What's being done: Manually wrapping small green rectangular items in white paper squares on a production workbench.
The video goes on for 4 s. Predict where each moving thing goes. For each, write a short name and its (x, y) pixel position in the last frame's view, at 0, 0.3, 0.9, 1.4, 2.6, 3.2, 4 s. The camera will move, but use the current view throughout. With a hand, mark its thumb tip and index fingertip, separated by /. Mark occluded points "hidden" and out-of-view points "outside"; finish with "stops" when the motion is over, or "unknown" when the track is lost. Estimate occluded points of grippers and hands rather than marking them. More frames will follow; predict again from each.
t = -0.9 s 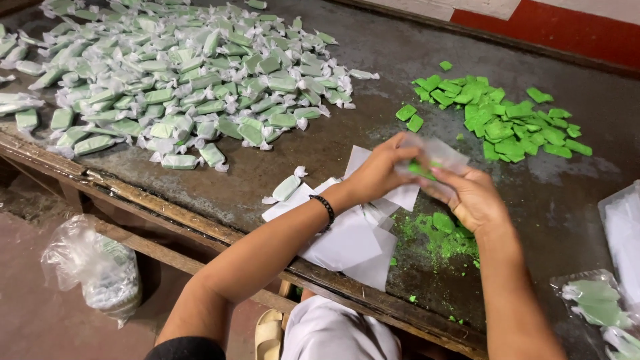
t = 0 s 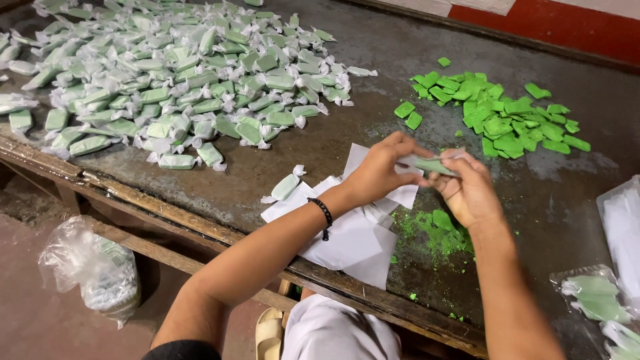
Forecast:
green candy in white paper wrapper: (431, 165) (436, 156) (439, 176) (427, 139) (416, 150) (399, 139) (397, 143)
left hand: (428, 179)/(428, 157) (423, 171)/(430, 141) (431, 188)/(426, 180) (413, 144)/(401, 151) (409, 146)/(408, 138) (393, 132)/(397, 117) (393, 138)/(397, 124)
right hand: (443, 166)/(441, 160) (460, 154)/(460, 153) (453, 165)/(462, 164) (476, 143)/(463, 141) (429, 163)/(427, 146) (419, 165)/(429, 155) (420, 160)/(425, 149)

